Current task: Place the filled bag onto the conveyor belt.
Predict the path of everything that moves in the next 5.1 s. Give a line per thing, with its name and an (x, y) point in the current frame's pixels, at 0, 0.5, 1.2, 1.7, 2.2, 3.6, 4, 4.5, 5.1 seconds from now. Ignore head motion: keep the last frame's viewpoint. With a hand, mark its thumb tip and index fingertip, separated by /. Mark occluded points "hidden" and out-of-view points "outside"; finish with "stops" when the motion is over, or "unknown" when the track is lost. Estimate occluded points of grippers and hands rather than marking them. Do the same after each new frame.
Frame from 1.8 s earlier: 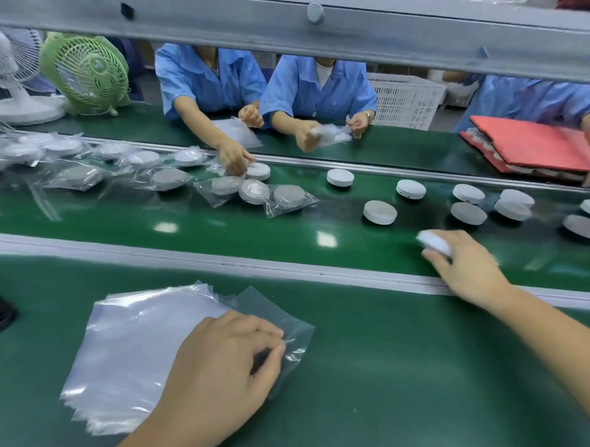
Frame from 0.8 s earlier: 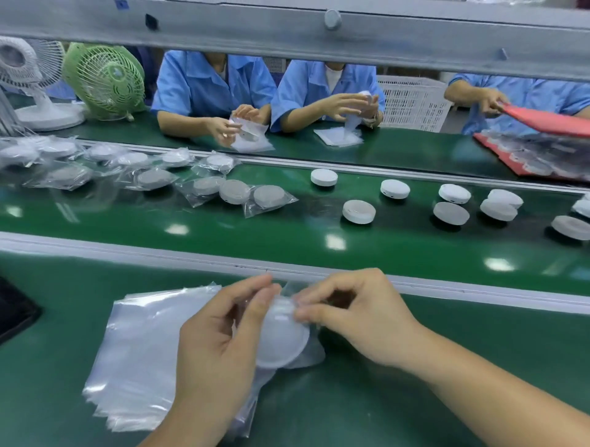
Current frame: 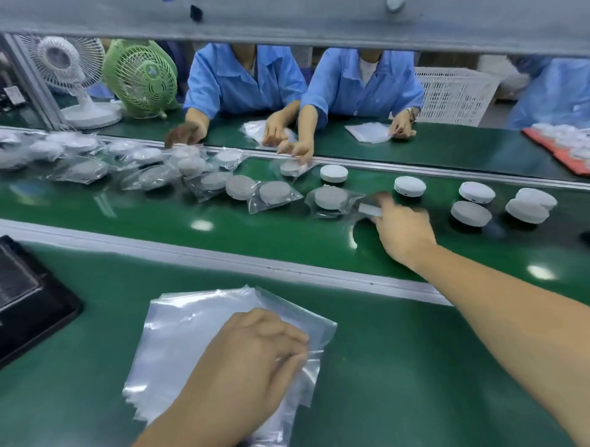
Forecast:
white round disc: (371, 210) (383, 419) (393, 205) (211, 201) stops
white round disc: (471, 214) (471, 214) (471, 214) (471, 214) (406, 199) (375, 199) (354, 196) stops
white round disc: outside outside outside outside outside outside (465, 210) (391, 370) (402, 363)
clear plastic bag: (295, 332) (320, 345) (400, 208) (210, 203) stops
clear plastic bag: hidden hidden (297, 358) (318, 358) (321, 356) (388, 197) (278, 205) stops
clear plastic bag: hidden hidden hidden hidden hidden (314, 355) (331, 354) (311, 360) (348, 333)
left hand: (309, 364)/(311, 362) (329, 350)/(332, 337) (310, 404)/(305, 389) (336, 399)/(327, 399) (336, 376)/(340, 373) (334, 412)/(335, 404) (351, 388)/(351, 390) (317, 327)/(320, 325) (318, 330)/(310, 304)
right hand: (382, 214)/(378, 200) (380, 374)/(364, 369) (396, 207)/(389, 200) (435, 235)/(435, 229) (404, 218)/(401, 218) (384, 223)/(374, 221) (436, 229)/(440, 225) (387, 346)/(371, 338) (338, 283)/(338, 278)

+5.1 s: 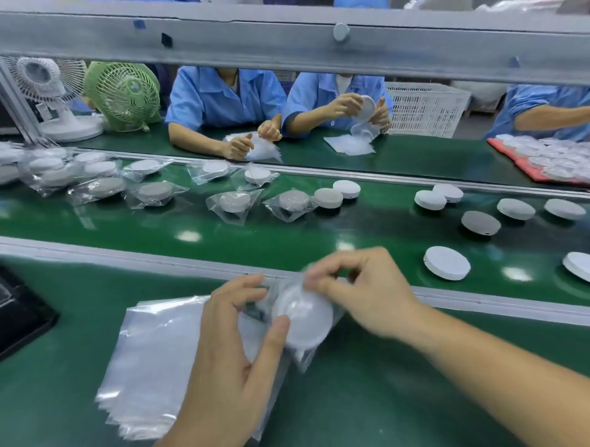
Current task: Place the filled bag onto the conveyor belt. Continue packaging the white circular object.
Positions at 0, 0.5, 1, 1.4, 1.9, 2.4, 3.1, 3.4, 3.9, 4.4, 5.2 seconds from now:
white round disc: (302, 316) (333, 207) stops
white round disc: (446, 263) (414, 263) (376, 264) (276, 372) (346, 218) (335, 214) stops
white round disc: (480, 223) (480, 223) (480, 223) (480, 223) (480, 223) (391, 210) (253, 353) (260, 328) (360, 212) (317, 205) (317, 205)
white round disc: (579, 265) (579, 265) (579, 265) (579, 265) (579, 265) (579, 265) (579, 265) (579, 265) (442, 269) (373, 271) (274, 333)
clear plastic bag: (300, 318) (334, 210) stops
clear plastic bag: hidden (255, 349) (249, 355) (272, 381) (341, 221) (336, 217) stops
clear plastic bag: hidden hidden hidden hidden (258, 350) (259, 325) (260, 357) (272, 332) (358, 214) (314, 208) (314, 208)
clear plastic bag: hidden hidden hidden hidden hidden hidden hidden hidden (270, 345) (258, 341) (283, 339)
left hand: (283, 323)/(277, 300) (283, 384)/(281, 382) (273, 337)/(280, 343) (333, 406)/(321, 327) (284, 384)/(281, 367) (286, 329)/(294, 332) (323, 387)/(311, 314) (297, 326)/(292, 293) (294, 385)/(291, 379) (274, 329)/(280, 332) (293, 322)/(281, 297)
right hand: (306, 282)/(305, 277) (338, 220)/(341, 212) (390, 272)/(381, 248) (319, 345)/(313, 331) (367, 219)/(357, 215) (391, 232)/(390, 225) (320, 343)/(319, 326) (302, 317)/(298, 315) (354, 212)/(353, 212) (382, 281)/(369, 255) (293, 353)/(286, 304)

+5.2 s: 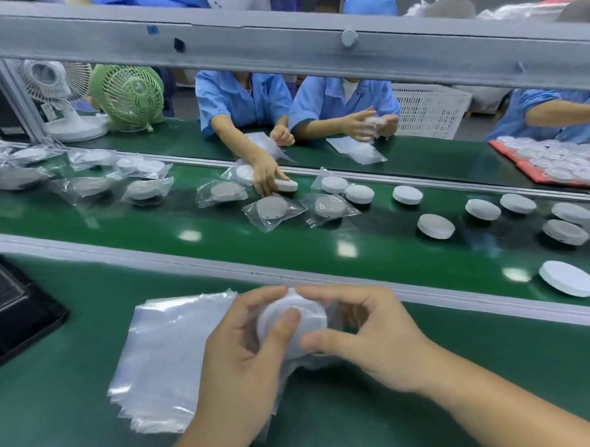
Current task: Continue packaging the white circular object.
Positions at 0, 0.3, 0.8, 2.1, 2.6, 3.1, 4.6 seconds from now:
white round disc: (291, 324) (342, 228) (300, 197) stops
white round disc: (436, 226) (436, 226) (405, 219) (294, 347) (351, 200) (253, 198) (253, 198)
white round disc: (565, 277) (565, 277) (565, 277) (565, 277) (470, 258) (436, 251) (317, 203)
white round disc: (565, 232) (565, 232) (565, 232) (565, 232) (565, 232) (565, 232) (406, 214)
clear plastic bag: (297, 332) (342, 229) (301, 199) stops
clear plastic bag: hidden (270, 349) (278, 328) (298, 338) (349, 206) (252, 202) (252, 202)
clear plastic bag: hidden hidden hidden hidden (286, 337) (272, 344) (317, 202)
left hand: (301, 319)/(289, 294) (282, 368)/(281, 340) (290, 348)/(291, 349) (310, 326)/(292, 305) (296, 381)/(298, 379) (286, 347)/(289, 350) (289, 350)/(293, 353)
right hand: (301, 349)/(293, 301) (354, 218)/(350, 214) (410, 231)/(400, 216) (308, 370)/(299, 336) (351, 221)/(341, 221) (438, 267)/(441, 252) (416, 230)/(414, 227)

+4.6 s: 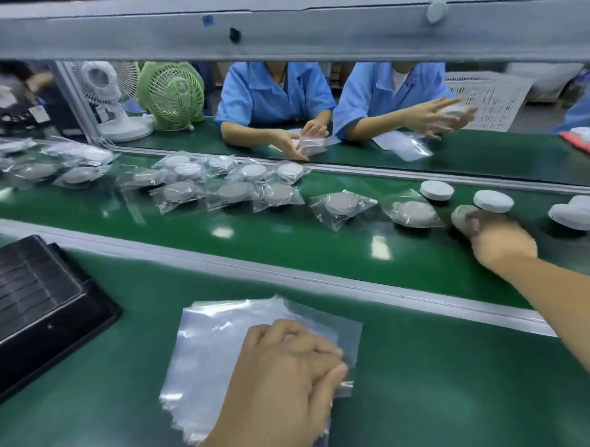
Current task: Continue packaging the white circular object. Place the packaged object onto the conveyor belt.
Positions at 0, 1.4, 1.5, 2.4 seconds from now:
white round disc: (467, 218) (371, 388) (384, 367) (401, 213)
clear plastic bag: (323, 350) (372, 390) (386, 362) (400, 217)
left hand: (345, 373)/(347, 376) (385, 380)/(365, 328) (370, 358)/(354, 306) (366, 382)/(373, 380)
right hand: (477, 236)/(474, 233) (379, 402)/(372, 360) (376, 325)/(377, 315) (407, 385)/(392, 304)

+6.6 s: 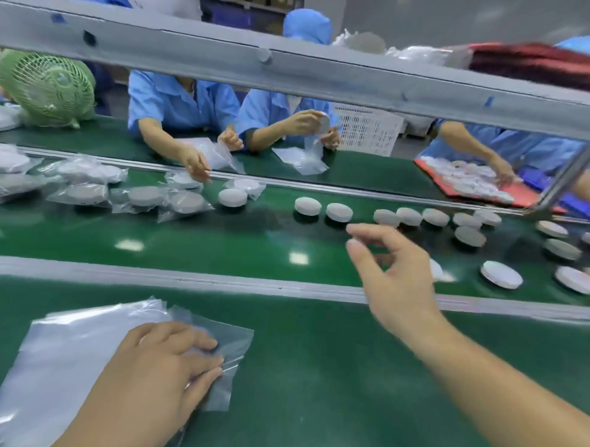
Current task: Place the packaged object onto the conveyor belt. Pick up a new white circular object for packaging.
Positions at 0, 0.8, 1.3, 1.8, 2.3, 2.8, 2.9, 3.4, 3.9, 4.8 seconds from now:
white round disc: (435, 270) (221, 341) (223, 362) (163, 322) (240, 200) (71, 178) stops
white round disc: (502, 274) (502, 274) (502, 274) (502, 274) (502, 274) (396, 261) (404, 259) (195, 337) (230, 327) (157, 341)
clear plastic bag: (214, 355) (167, 354) (181, 344) (190, 334) (239, 202) (74, 180) stops
clear plastic bag: hidden hidden hidden hidden (174, 313) (207, 338) (210, 339) (186, 342) (181, 364) (196, 354)
left hand: (219, 353)/(223, 372) (205, 358)/(217, 354) (211, 353)/(214, 358) (218, 337)/(216, 310) (208, 396)/(217, 401) (238, 363)/(240, 368) (236, 362)/(237, 369) (222, 338)/(230, 340) (241, 392)/(242, 362) (228, 332)/(216, 321)
right hand: (358, 232)/(355, 217) (272, 344)/(242, 332) (266, 384)/(245, 364) (222, 354)/(219, 329) (244, 239)/(247, 227) (386, 265)/(397, 250) (409, 271)/(417, 256) (285, 324)/(273, 310) (307, 325)/(294, 310) (221, 386)/(219, 342)

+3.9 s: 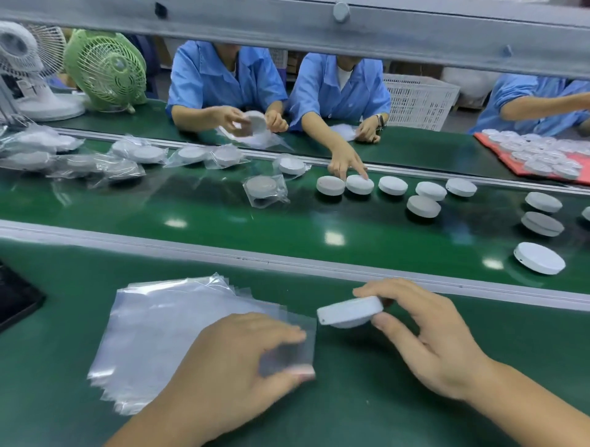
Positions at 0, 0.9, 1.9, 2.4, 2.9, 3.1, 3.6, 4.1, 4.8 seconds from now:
white round disc: (349, 312) (315, 335) (282, 168) stops
white round disc: (539, 258) (539, 258) (456, 240) (326, 325) (307, 241) (350, 194) (347, 187) stops
white round disc: (542, 224) (542, 224) (542, 224) (542, 224) (542, 224) (542, 224) (419, 200) (343, 277) (351, 332)
clear plastic bag: (281, 343) (304, 336) (284, 170) stops
clear plastic bag: hidden hidden (269, 318) (297, 333) (298, 228) (347, 193) stops
clear plastic bag: hidden hidden hidden hidden (261, 333) (265, 331) (272, 326) (270, 303) (282, 332)
left hand: (315, 371)/(310, 341) (300, 311)/(288, 300) (289, 353)/(291, 354) (295, 330)/(299, 315) (286, 322)/(279, 293) (285, 362)/(283, 364) (281, 349)/(277, 356) (278, 308)/(277, 314) (294, 342)/(291, 343)
right hand: (376, 309)/(362, 293) (298, 364)/(291, 321) (436, 244)/(442, 223) (323, 345)/(336, 315) (319, 252)/(318, 247) (368, 208)/(356, 205) (401, 222)/(404, 217) (364, 294)/(368, 283) (365, 331)/(356, 326)

